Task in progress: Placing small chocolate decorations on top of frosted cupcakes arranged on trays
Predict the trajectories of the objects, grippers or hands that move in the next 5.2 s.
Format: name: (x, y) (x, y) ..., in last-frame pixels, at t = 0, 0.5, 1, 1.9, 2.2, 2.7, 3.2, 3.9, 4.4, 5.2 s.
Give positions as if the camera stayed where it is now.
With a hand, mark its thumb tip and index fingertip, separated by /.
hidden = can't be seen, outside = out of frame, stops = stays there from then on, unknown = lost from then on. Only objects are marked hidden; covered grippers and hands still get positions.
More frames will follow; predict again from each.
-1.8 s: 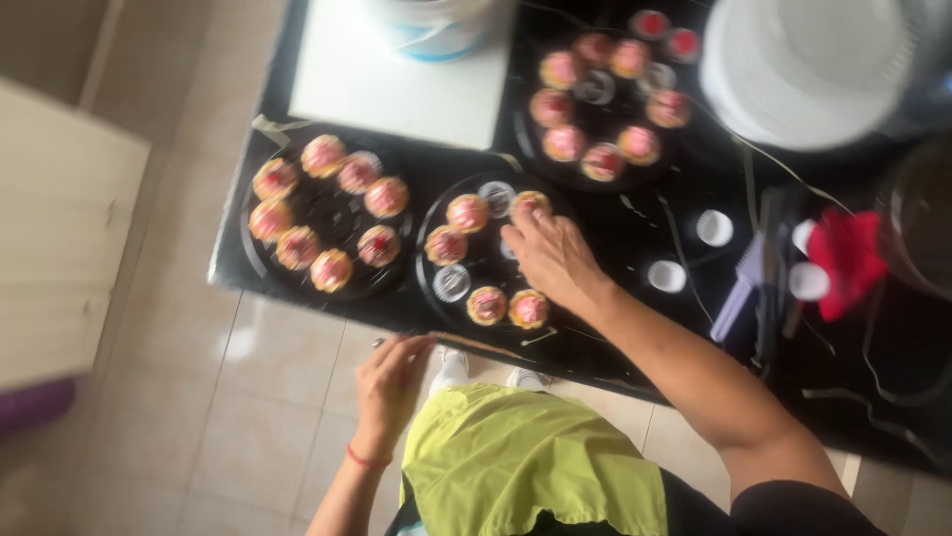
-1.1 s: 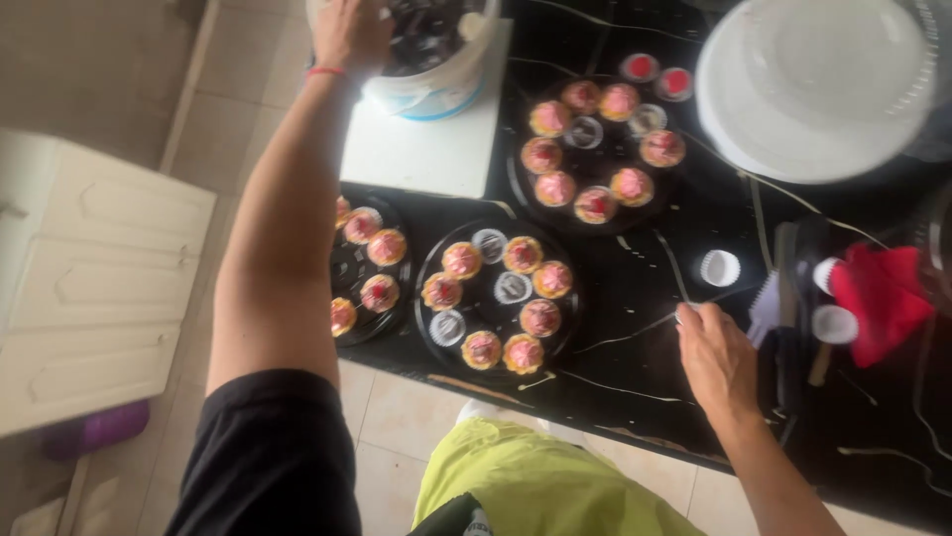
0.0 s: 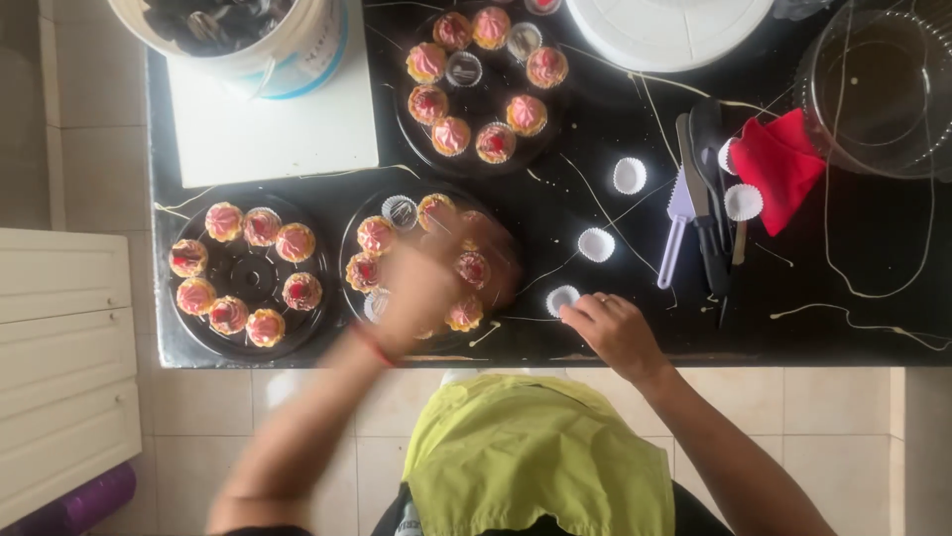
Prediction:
drizzled chocolate in paper cup: hidden (575, 306) (565, 305) (551, 285) (510, 96) (492, 69) (569, 105) (558, 99) (549, 102) (544, 105)
left hand: (485, 253)/(481, 225) (578, 314)/(573, 294) (570, 318)/(563, 285) (448, 373)/(447, 360) (402, 374)/(403, 365) (345, 384)/(349, 375) (399, 328)/(402, 323) (539, 136)/(523, 63) (531, 151)/(523, 58) (482, 190)/(478, 77)
right hand: (567, 314)/(569, 311) (585, 313)/(581, 298) (566, 310)/(569, 291) (557, 289)/(546, 271) (510, 111)/(500, 89) (495, 77)/(487, 57) (564, 116)/(571, 90) (558, 113)/(564, 88) (552, 104)/(556, 88) (533, 141)/(524, 88)

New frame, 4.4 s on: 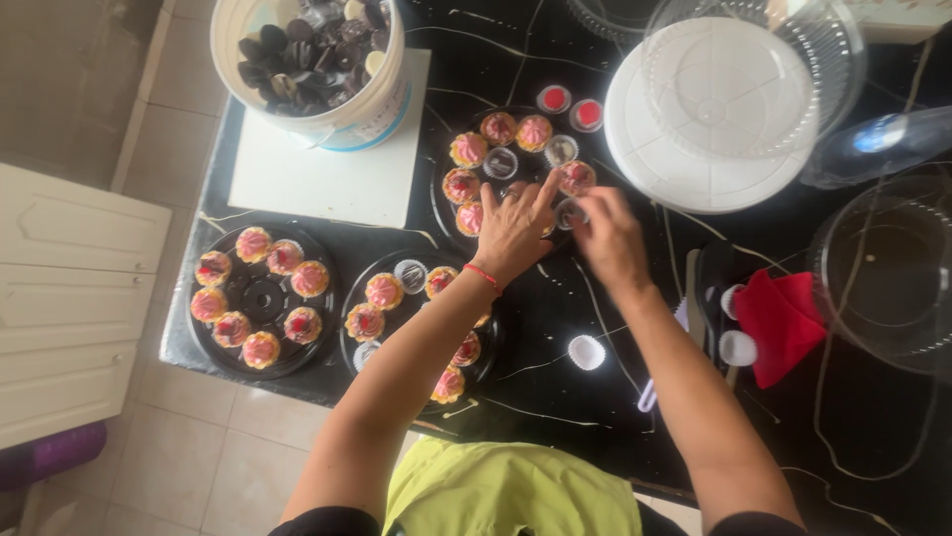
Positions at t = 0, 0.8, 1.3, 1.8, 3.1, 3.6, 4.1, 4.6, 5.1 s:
white paper cup: hidden hidden hidden (585, 355) (580, 350) (570, 349) (545, 427) (543, 400) (545, 401)
left hand: (544, 250)/(554, 172) (487, 278)/(506, 184) (487, 267)/(502, 181) (539, 244)/(549, 172) (264, 402)/(302, 382) (191, 349)/(207, 333) (277, 70)/(291, 74) (348, 193)/(348, 187) (546, 449)/(545, 428)
right hand: (572, 216)/(578, 204) (546, 244)/(547, 199) (554, 229)/(556, 170) (592, 230)/(601, 177) (598, 368)/(588, 364) (575, 366)/(576, 373) (554, 445)/(549, 440) (553, 419)/(556, 403) (549, 463)/(540, 430)

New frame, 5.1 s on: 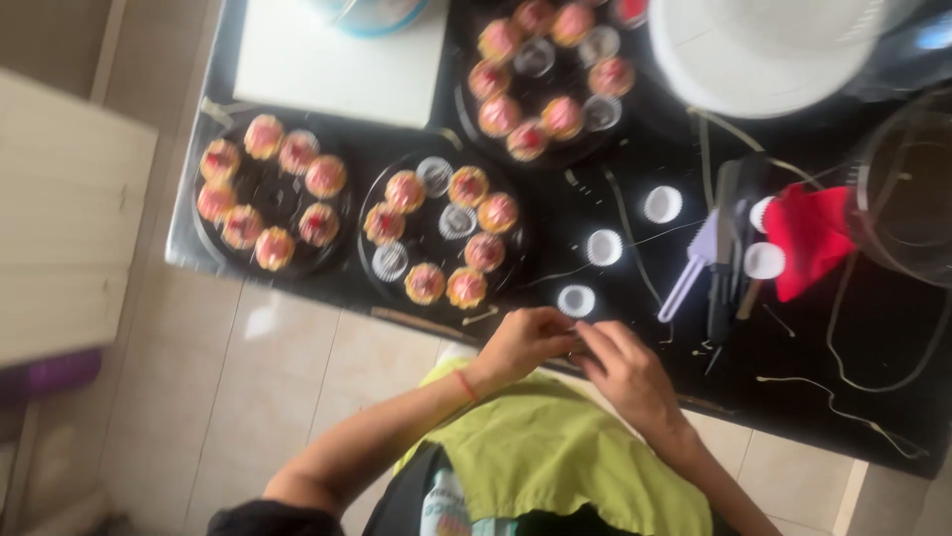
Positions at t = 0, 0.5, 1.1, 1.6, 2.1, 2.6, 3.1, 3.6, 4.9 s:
drizzled chocolate in paper cup: hidden (590, 305) (576, 306) (575, 304) (576, 304) (587, 298) (593, 304) (432, 248) hidden
left hand: (577, 345)/(574, 328) (572, 340)/(567, 286) (576, 329)/(573, 280) (577, 323)/(574, 288) (575, 322)/(573, 288) (587, 336)/(585, 272) (589, 317)/(588, 302) (441, 252)/(433, 238) (450, 249)/(447, 237)
right hand: (579, 358)/(573, 324) (590, 318)/(592, 290) (582, 316)/(579, 290) (585, 309)/(582, 292) (590, 309)/(583, 293) (611, 306)/(609, 286) (617, 313)/(616, 294) (620, 327)/(619, 306) (607, 275)/(606, 261)

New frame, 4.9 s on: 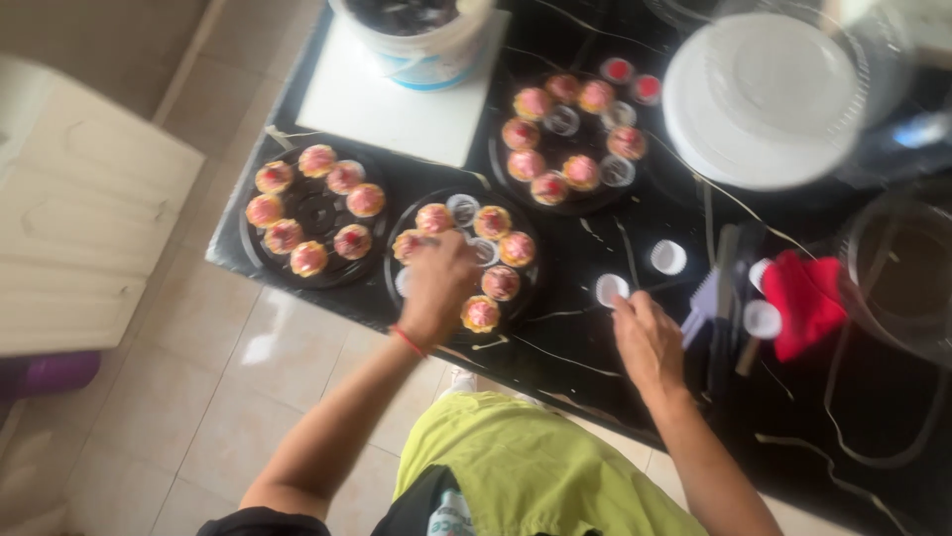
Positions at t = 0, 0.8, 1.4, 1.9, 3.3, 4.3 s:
white paper cup: (611, 289) (603, 310) (620, 316) (575, 339) (578, 360) hidden
left hand: (472, 276)/(471, 264) (447, 144)/(457, 120) (435, 64)/(424, 75) (418, 71)/(416, 76) (573, 379)/(578, 338) (582, 363)/(579, 353)
right hand: (616, 316)/(616, 303) (613, 326)/(614, 335) (622, 338)/(620, 332) (587, 355)/(584, 357) (576, 369)/(584, 347) (587, 369)/(589, 361)

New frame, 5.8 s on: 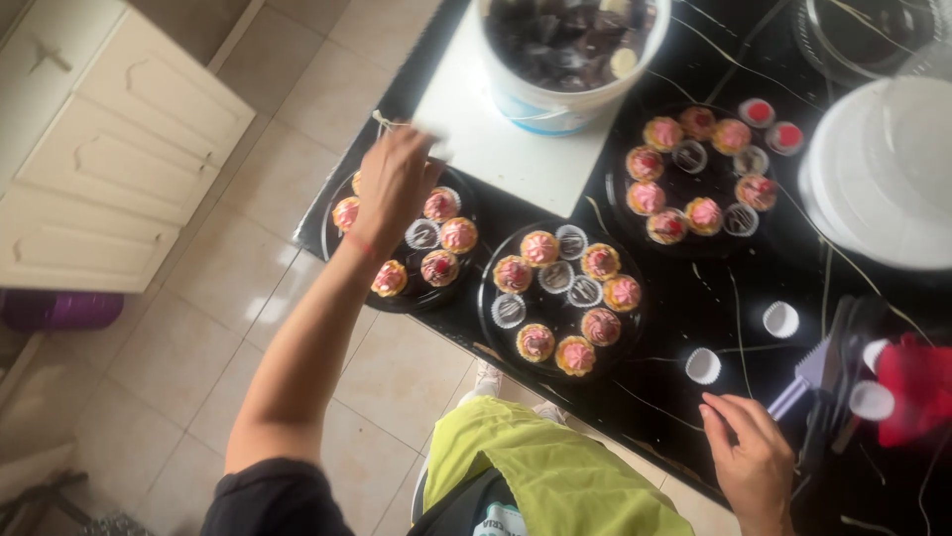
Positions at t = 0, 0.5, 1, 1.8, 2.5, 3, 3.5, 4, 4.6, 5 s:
drizzled chocolate in paper cup: hidden hidden hidden (678, 410) (674, 412) (677, 417) (671, 406) (426, 308) (408, 282) (413, 279)
white paper cup: (702, 365) (702, 365) (701, 362) (698, 421) (682, 414) (683, 420) hidden hidden hidden hidden
left hand: (449, 154)/(444, 143) (557, 23)/(569, 21) (566, 51)/(575, 40) (679, 430)/(688, 400) (671, 430)/(686, 399) (677, 438)/(674, 404) (380, 325)/(373, 285) (382, 300)/(389, 257) (371, 291)/(380, 249) (395, 222)/(397, 174)
right hand: (705, 409)/(705, 396) (736, 439)/(739, 425) (708, 376)/(703, 372) (702, 434)/(704, 430) (694, 431)/(697, 421) (682, 437)/(694, 408) (669, 423)/(671, 394) (419, 316)/(411, 293) (402, 279)/(402, 279) (499, 289)/(505, 277)

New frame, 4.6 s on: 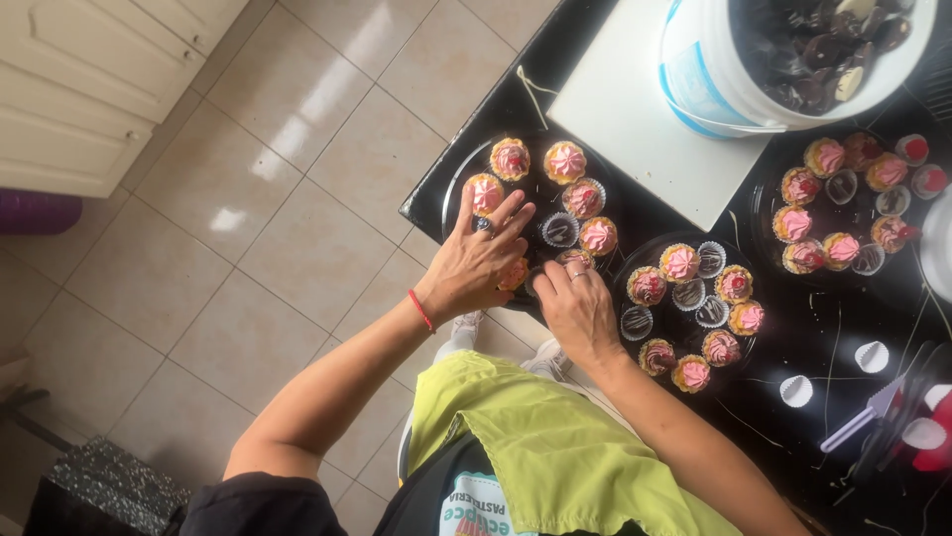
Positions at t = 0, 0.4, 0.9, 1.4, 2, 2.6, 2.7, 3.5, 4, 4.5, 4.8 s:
drizzled chocolate in paper cup: hidden hidden hidden hidden hidden (762, 419) (778, 426) (775, 429) (771, 422) (732, 277) (639, 168)
white paper cup: hidden (800, 390) (800, 390) (805, 380) (823, 412) (747, 414) (759, 418) (759, 421) hidden hidden hidden
left hand: (504, 290)/(521, 246) (590, 239)/(619, 191) outside (770, 31)/(772, 42) (825, 55)/(832, 35) (747, 429)/(771, 410) (744, 428)/(768, 407) (760, 442)/(775, 409) (554, 232)/(558, 177) (485, 196)/(485, 120) (522, 194)/(508, 101)
right hand: (545, 284)/(545, 284) (682, 326)/(693, 315) (787, 424)/(802, 410) (829, 397)/(826, 399) (832, 427)/(838, 422) (795, 456)/(818, 443) (797, 452)/(814, 439) (778, 441)/(795, 422) (759, 426)/(772, 405) (720, 290)/(737, 269) (619, 180)/(637, 153)

